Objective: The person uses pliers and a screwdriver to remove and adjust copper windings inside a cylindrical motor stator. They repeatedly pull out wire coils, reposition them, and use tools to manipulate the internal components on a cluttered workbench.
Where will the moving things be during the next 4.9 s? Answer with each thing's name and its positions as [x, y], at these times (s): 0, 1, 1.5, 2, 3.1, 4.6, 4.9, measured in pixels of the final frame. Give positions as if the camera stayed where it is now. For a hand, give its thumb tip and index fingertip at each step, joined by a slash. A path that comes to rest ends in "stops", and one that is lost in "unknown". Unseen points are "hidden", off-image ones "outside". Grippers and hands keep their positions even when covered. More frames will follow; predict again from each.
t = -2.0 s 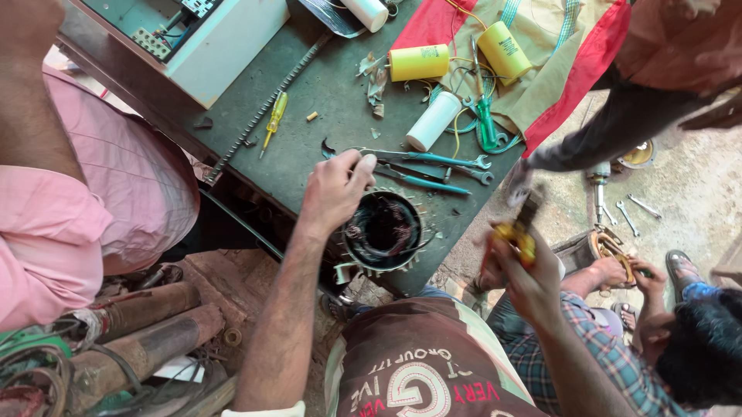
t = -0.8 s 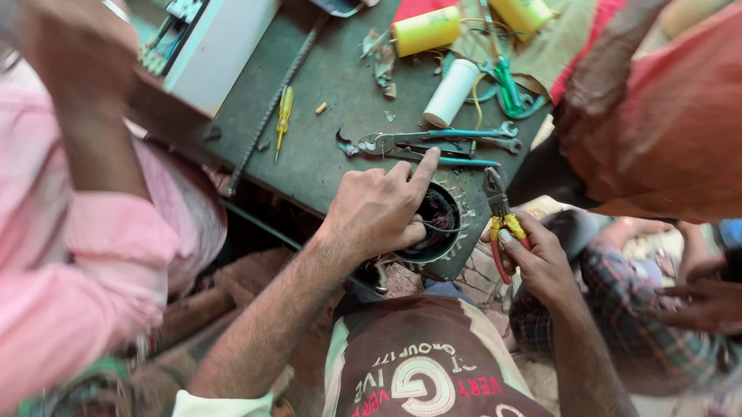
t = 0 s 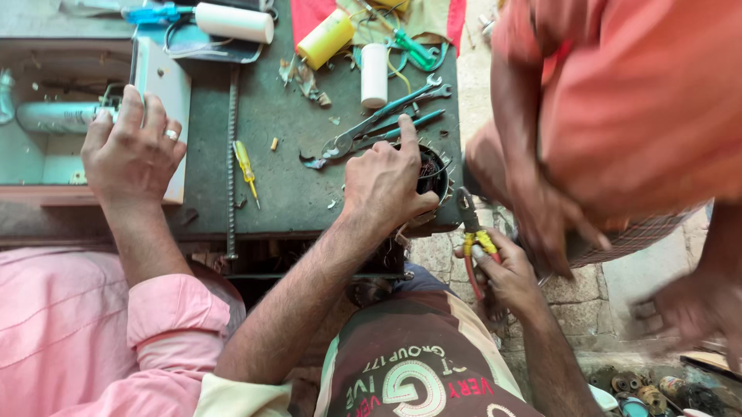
red and yellow handled pliers: [475, 240] [504, 180] [435, 134] stops
large teal-handled pliers: [371, 131] [371, 131] [371, 131] [389, 130] outside [541, 167] [545, 185]
left hand: [432, 199]/[398, 116] [428, 213]/[403, 137] [436, 196]/[409, 132] [449, 182]/[424, 145] [445, 175]/[434, 180] [452, 200]/[435, 186] [447, 196]/[439, 191]
right hand: [476, 251]/[470, 235] [502, 190]/[496, 179] [449, 151]/[430, 125] [418, 112]/[416, 96] [575, 2]/[572, 4] [652, 164]/[605, 136] [658, 176]/[600, 149]

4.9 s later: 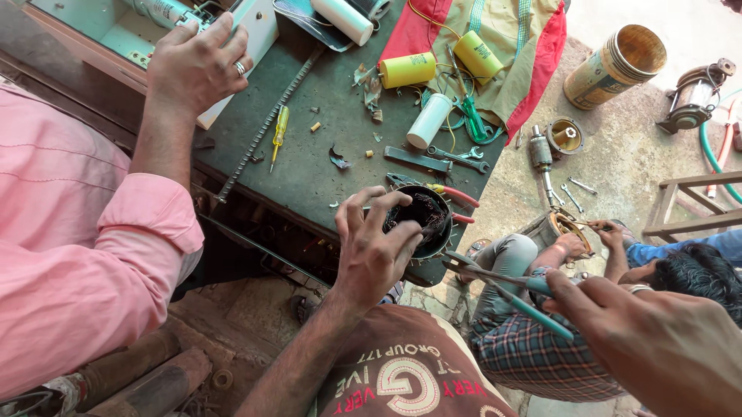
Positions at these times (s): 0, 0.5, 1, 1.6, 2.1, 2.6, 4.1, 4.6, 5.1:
large teal-handled pliers: [501, 284] [473, 265] [450, 254] [455, 257] [459, 270] [461, 271] [447, 290] [447, 282] [445, 279]
cylindrical finned motor stator: [416, 222] [420, 218] [421, 221] [422, 221] [422, 229] [417, 222] [408, 226] [402, 223] [400, 212]
left hand: [418, 239]/[415, 231] [417, 241]/[417, 238] [412, 239]/[413, 241] [419, 246]/[418, 237] [419, 201]/[414, 176] [411, 188]/[405, 173] [403, 199]/[396, 162] [399, 195]/[390, 161] [416, 313]/[411, 296]
right hand: [591, 319]/[558, 273] [564, 292]/[556, 260] [510, 266]/[520, 256] [517, 279]/[532, 248] [508, 322]/[504, 281] [475, 302]/[497, 340] [458, 333]/[483, 353] [465, 344]/[486, 351] [458, 339]/[466, 316]

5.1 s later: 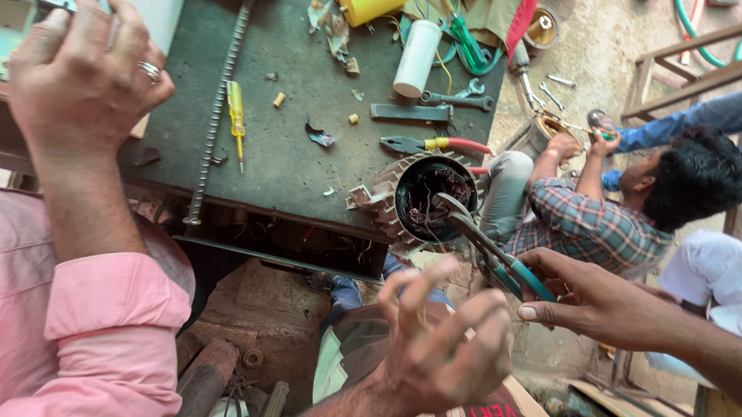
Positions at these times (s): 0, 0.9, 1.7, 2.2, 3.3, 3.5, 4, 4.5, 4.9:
large teal-handled pliers: [492, 253] [484, 250] [481, 255] [485, 275] [479, 258] [483, 251] [490, 260] [477, 255] [466, 225]
cylindrical finned motor stator: [435, 199] [435, 199] [435, 199] [439, 197] [440, 201] [441, 199] [441, 199] [433, 189] [434, 174]
left hand: [498, 330]/[493, 318] [521, 323]/[502, 304] [381, 176]/[361, 156] [427, 159]/[413, 150] [427, 162]/[415, 153] [428, 160]/[414, 151] [430, 159]/[415, 150] [421, 149]/[409, 144] [431, 134]/[405, 120]
right hand: [518, 314]/[512, 278] [507, 335]/[511, 292] [498, 298]/[487, 281] [498, 314]/[493, 305] [494, 317]/[500, 317] [508, 313]/[508, 311] [510, 318]/[495, 292] [485, 280]/[492, 267] [511, 258]/[496, 226]

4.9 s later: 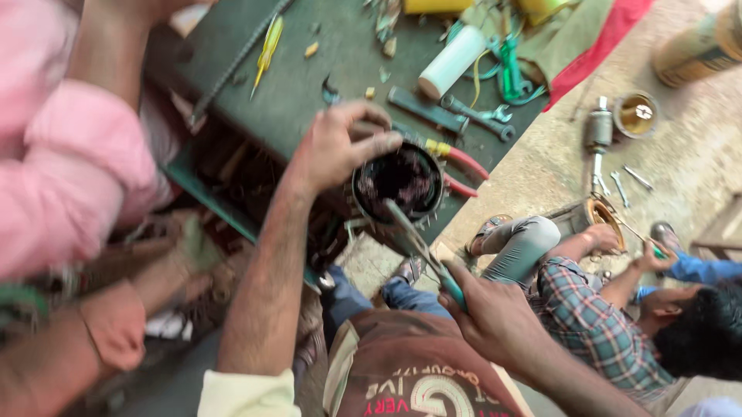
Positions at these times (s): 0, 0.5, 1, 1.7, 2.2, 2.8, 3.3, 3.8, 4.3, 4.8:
red and yellow handled pliers: [441, 153] [441, 153] [441, 153] [441, 153] [441, 153] [441, 153] [423, 159] [484, 162] [523, 207] [431, 254]
large teal-handled pliers: [427, 255] [433, 238] [456, 245] [486, 235] [538, 187] [439, 67] [453, 101] stops
left hand: [395, 137]/[384, 121] [357, 251]/[345, 240] [373, 236]/[356, 220] [371, 178]/[361, 158] [391, 200]/[388, 178] [312, 144]/[302, 114] [376, 193]/[365, 158] [424, 263]/[416, 234] [405, 232]/[394, 225] [375, 212]/[362, 208]
right hand: [443, 298]/[446, 263] [460, 287]/[458, 275] [477, 298]/[481, 287] [498, 266]/[480, 225] [566, 196]/[543, 182] [459, 99]/[464, 65] [448, 201]/[443, 159] [494, 199]/[486, 171] [526, 237]/[500, 237] [448, 282]/[432, 276]

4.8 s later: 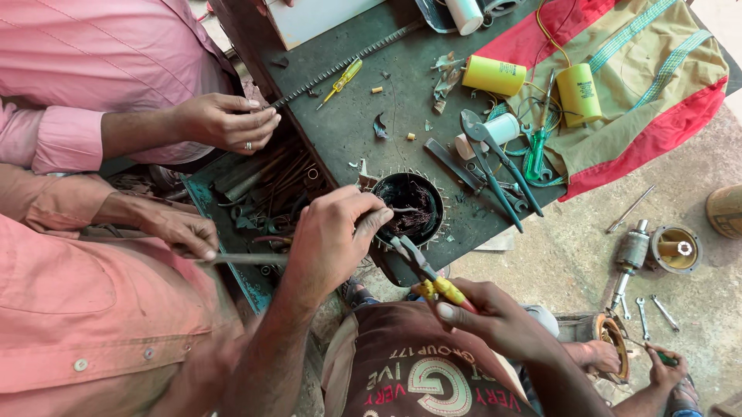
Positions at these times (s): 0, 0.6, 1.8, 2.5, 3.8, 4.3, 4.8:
red and yellow handled pliers: [431, 284] [401, 272] [409, 278] [521, 241] [470, 187] stops
left hand: [392, 212]/[383, 207] [394, 210]/[381, 211] [388, 204]/[374, 209] [494, 211]/[461, 217] [390, 215]/[382, 160] [379, 208]/[379, 163] [378, 207]/[381, 169]
right hand: [436, 312]/[425, 306] [419, 281]/[402, 296] [412, 288]/[406, 317] [507, 260]/[502, 277] [410, 239]/[428, 175] [412, 218]/[436, 168] [434, 199]/[429, 186]

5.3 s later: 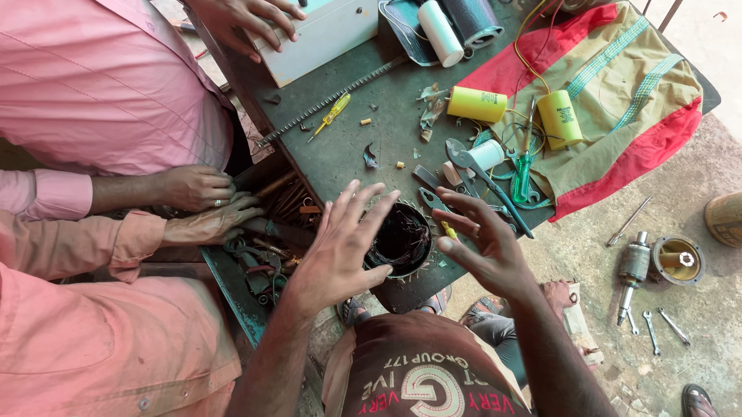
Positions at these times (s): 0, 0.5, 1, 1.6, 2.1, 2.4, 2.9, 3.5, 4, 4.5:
large teal-handled pliers: [485, 183] [485, 183] [486, 193] [514, 201] [523, 287] [489, 304] [414, 270] [421, 282] [413, 300] [422, 277]
cylindrical finned motor stator: [398, 239] [398, 239] [398, 239] [398, 239] [408, 244] [416, 239] [416, 239] [416, 235] [414, 255] [407, 229]
left hand: [391, 270]/[391, 192] [395, 264]/[423, 178] [396, 241]/[414, 183] [376, 279]/[345, 182] [357, 244]/[346, 200] [358, 247]/[346, 202] [355, 246]/[343, 195] [360, 238]/[347, 187] [364, 201]/[364, 218] [348, 185]/[348, 209]
right hand: [442, 244]/[444, 197] [516, 238]/[524, 209] [483, 228]/[507, 198] [509, 234]/[514, 230] [555, 328]/[553, 287] [574, 346]/[534, 289] [460, 264]/[462, 259] [464, 332]/[467, 294] [443, 354]/[451, 325] [428, 334]/[435, 293]

